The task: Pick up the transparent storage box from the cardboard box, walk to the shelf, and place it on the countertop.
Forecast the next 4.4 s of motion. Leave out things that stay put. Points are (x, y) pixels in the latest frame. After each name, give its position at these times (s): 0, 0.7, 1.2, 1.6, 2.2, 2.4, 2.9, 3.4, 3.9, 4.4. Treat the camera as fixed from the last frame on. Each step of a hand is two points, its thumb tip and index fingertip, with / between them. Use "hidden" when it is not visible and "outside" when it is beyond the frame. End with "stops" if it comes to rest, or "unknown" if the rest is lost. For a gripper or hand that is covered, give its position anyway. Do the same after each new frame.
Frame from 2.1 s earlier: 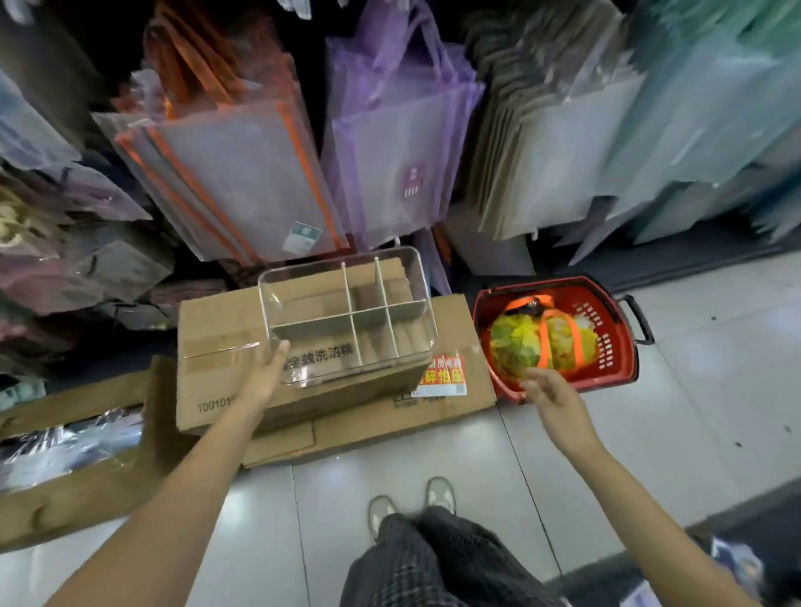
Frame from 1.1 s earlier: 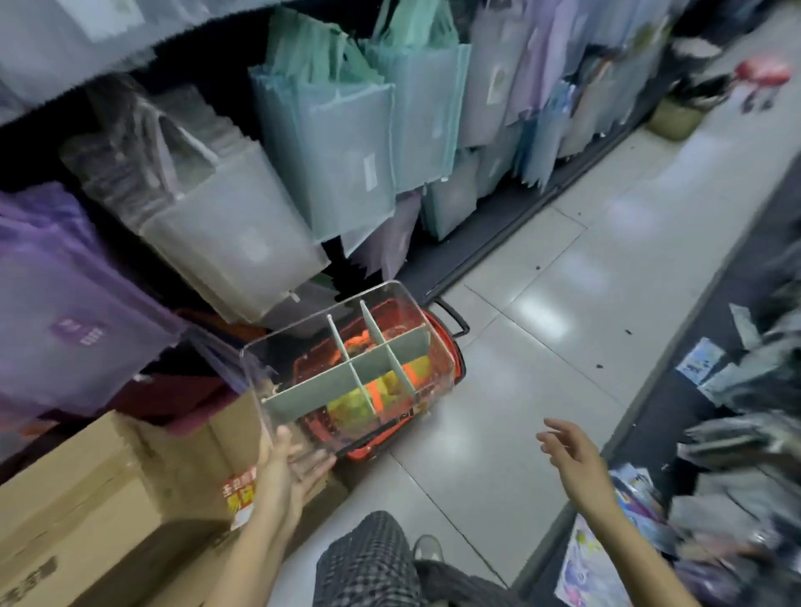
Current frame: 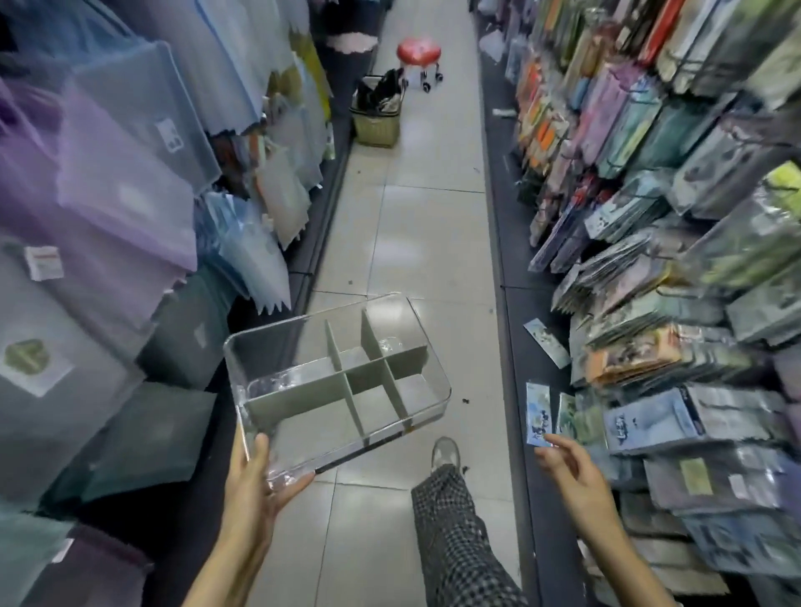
clear storage box with dividers: (338, 386) (365, 128) (400, 41) (407, 4) outside outside outside outside outside (356, 21)
left hand: (265, 437)/(251, 409) (328, 133)/(315, 127) (373, 37)/(369, 38) outside outside outside outside outside outside (361, 9)/(358, 16)
right hand: (541, 451)/(536, 441) (482, 124)/(479, 121) (493, 65)/(491, 64) outside outside outside outside outside outside (359, 5)/(362, 12)

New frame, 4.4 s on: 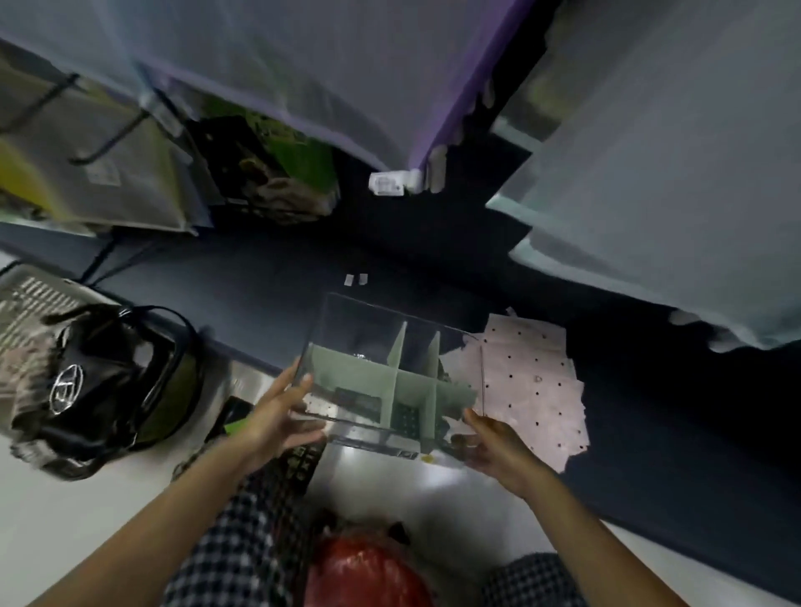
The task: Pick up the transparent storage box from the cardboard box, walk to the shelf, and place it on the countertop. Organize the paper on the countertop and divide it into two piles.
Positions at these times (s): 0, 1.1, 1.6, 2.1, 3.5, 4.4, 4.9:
clear storage box with dividers: (390, 378) (342, 302) stops
pink polka-dot sheet: hidden hidden hidden hidden (428, 396) (421, 386) (436, 379)
pink polka-dot sheet: hidden hidden hidden hidden (549, 423) (480, 425) (504, 417)
left hand: (311, 378)/(308, 363) (381, 388)/(391, 361) (401, 400)/(406, 373) (430, 446)/(436, 414) (453, 406)/(454, 384) (454, 428)/(455, 388) (481, 418)/(480, 383)
right hand: (463, 411)/(456, 421) (423, 396)/(429, 373) (507, 434)/(508, 411) (548, 446)/(570, 432) (574, 432)/(574, 430) (530, 437)/(547, 418) (587, 438)/(607, 422)

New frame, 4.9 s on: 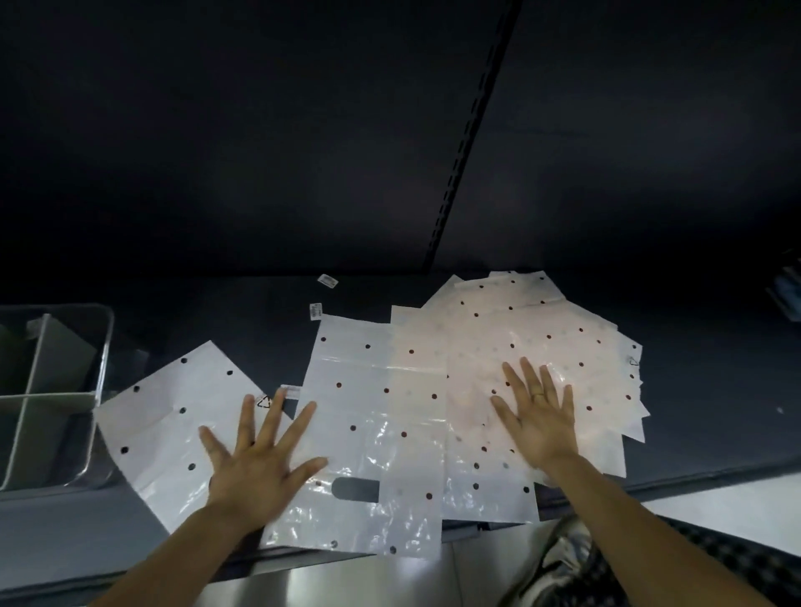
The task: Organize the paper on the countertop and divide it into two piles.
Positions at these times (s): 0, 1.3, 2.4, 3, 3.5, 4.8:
pink polka-dot sheet: (190, 432) (177, 444) (177, 444) (177, 444) (177, 444) hidden
pink polka-dot sheet: (526, 388) (313, 495) (319, 461) (319, 461) hidden hidden
pink polka-dot sheet: hidden hidden (508, 389) (365, 509) (321, 469) (192, 441)
left hand: (320, 459)/(305, 400) (318, 429)/(320, 409) (356, 499)/(346, 433) (332, 427)/(338, 435) (276, 425)/(245, 357) (241, 452)/(234, 400)
right hand: (498, 398)/(510, 361) (340, 393)/(338, 396) (466, 390)/(489, 397) (335, 458)/(322, 450) (474, 431)/(498, 416) (526, 430)/(522, 426)

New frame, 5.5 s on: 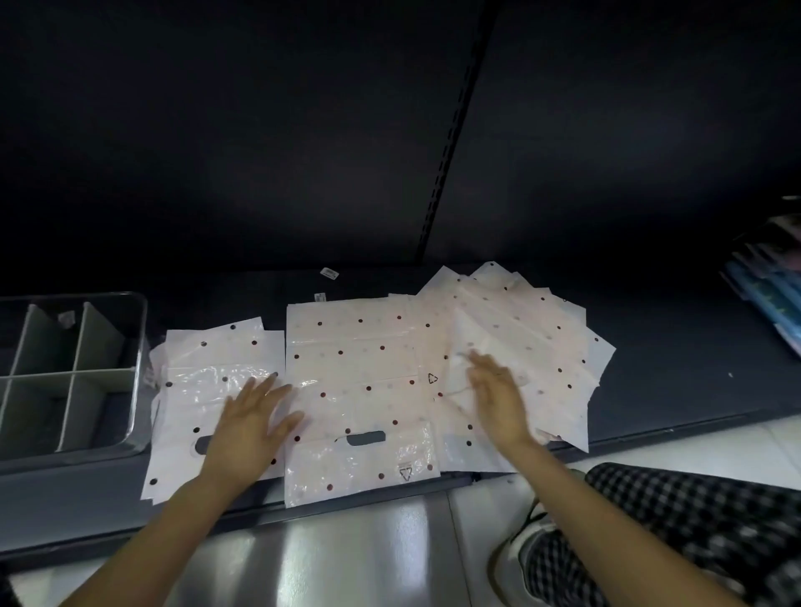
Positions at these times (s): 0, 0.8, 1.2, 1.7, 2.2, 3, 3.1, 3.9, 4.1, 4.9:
pink polka-dot sheet: (503, 369) (359, 407) (362, 405) hidden hidden hidden hidden hidden hidden hidden
pink polka-dot sheet: hidden (516, 361) (507, 365) (367, 421) (361, 403) hidden hidden hidden hidden hidden
pink polka-dot sheet: hidden hidden hidden hidden (513, 364) (357, 421) (357, 420) hidden hidden hidden
pink polka-dot sheet: hidden hidden hidden hidden hidden hidden hidden (363, 404) (285, 384) (226, 412)
left hand: (303, 412)/(292, 380) (320, 430)/(322, 409) (316, 419)/(312, 390) (313, 411)/(307, 373) (330, 419)/(320, 386) (294, 423)/(280, 392) (299, 428)/(288, 398) (350, 381)/(342, 375) (266, 382)/(255, 373) (287, 427)/(292, 394)
right hand: (470, 371)/(459, 354) (532, 387)/(537, 375) (485, 361)/(482, 370) (417, 377)/(420, 371) (513, 385)/(509, 384) (465, 376)/(487, 349) (497, 385)/(521, 362) (336, 414)/(334, 411) (404, 379)/(407, 356) (520, 348)/(519, 355)

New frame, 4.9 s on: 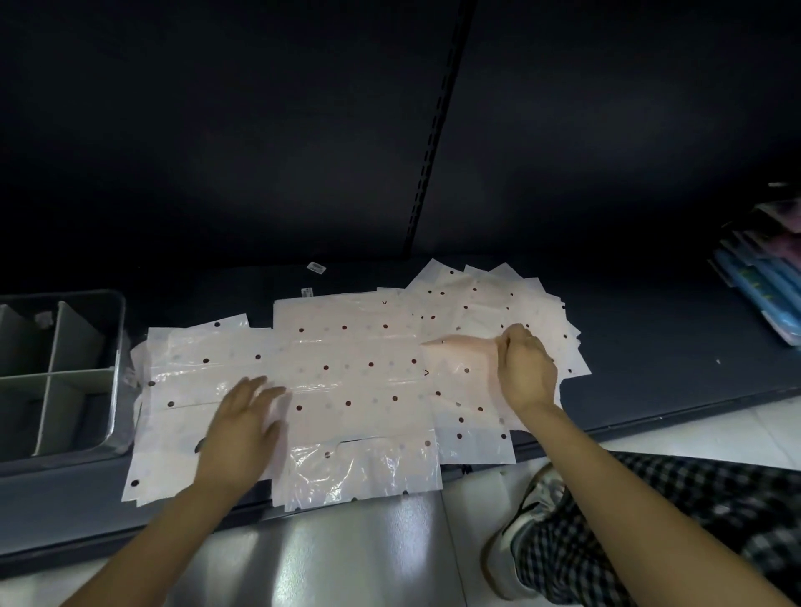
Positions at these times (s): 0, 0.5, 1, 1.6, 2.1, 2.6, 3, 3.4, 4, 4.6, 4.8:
pink polka-dot sheet: (488, 369) (400, 419) (366, 420) (352, 412) hidden hidden hidden hidden hidden hidden hidden
pink polka-dot sheet: hidden hidden hidden (490, 362) (376, 379) (258, 400) (214, 408) stops
pink polka-dot sheet: hidden hidden hidden hidden hidden hidden (493, 367) (422, 348) (364, 398) (361, 412) (359, 395)
pink polka-dot sheet: hidden hidden hidden hidden hidden hidden hidden hidden hidden (494, 352) (464, 332)
left hand: (275, 424)/(279, 391) (351, 397)/(340, 368) (323, 390)/(321, 371) (320, 419)/(314, 389) (372, 418)/(351, 371) (220, 404)/(204, 369) (217, 427)/(214, 385) (350, 387)/(345, 362) (308, 406)/(293, 370) (346, 436)/(334, 392) (327, 403)/(321, 365)
right hand: (510, 339)/(509, 346) (360, 395)/(346, 391) (487, 359)/(479, 362) (488, 366)/(487, 354) (386, 366)/(374, 342) (476, 377)/(494, 352) (500, 376)/(496, 379) (434, 350)/(429, 360) (452, 369)/(463, 345) (503, 346)/(499, 342) (457, 332)/(450, 321)

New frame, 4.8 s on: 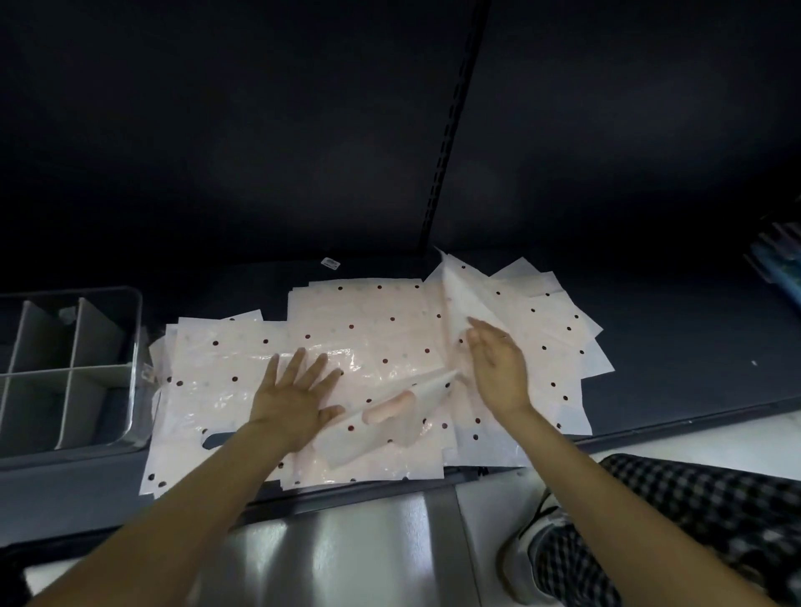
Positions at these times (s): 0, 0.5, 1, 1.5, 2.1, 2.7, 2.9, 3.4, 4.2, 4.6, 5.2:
pink polka-dot sheet: (373, 394) (369, 407) (380, 412) (382, 420) stops
pink polka-dot sheet: (482, 332) (297, 363) (249, 404) (250, 403) (248, 396) (228, 393) (231, 402) (207, 393) hidden hidden hidden
pink polka-dot sheet: hidden hidden hidden hidden hidden (496, 340) (397, 352) (304, 420) (225, 405) (216, 406) hidden
pink polka-dot sheet: hidden hidden hidden hidden hidden hidden hidden hidden (535, 349) (380, 365) (235, 405)
left hand: (341, 402)/(336, 363) (271, 375)/(241, 335) (266, 411)/(251, 366) (303, 411)/(297, 375) (266, 427)/(261, 385) (227, 409)/(204, 429) (265, 389)/(244, 383) (263, 399)/(250, 363) (253, 426)/(245, 384) (340, 362)/(332, 352) (209, 425)/(202, 388)
right hand: (474, 331)/(467, 320) (411, 367)/(437, 342) (443, 381)/(446, 368) (442, 403)/(429, 383) (486, 387)/(506, 360) (484, 354)/(475, 366) (391, 369)/(379, 354) (312, 423)/(303, 402) (554, 365)/(549, 362) (368, 387)/(354, 373) (520, 382)/(529, 364)

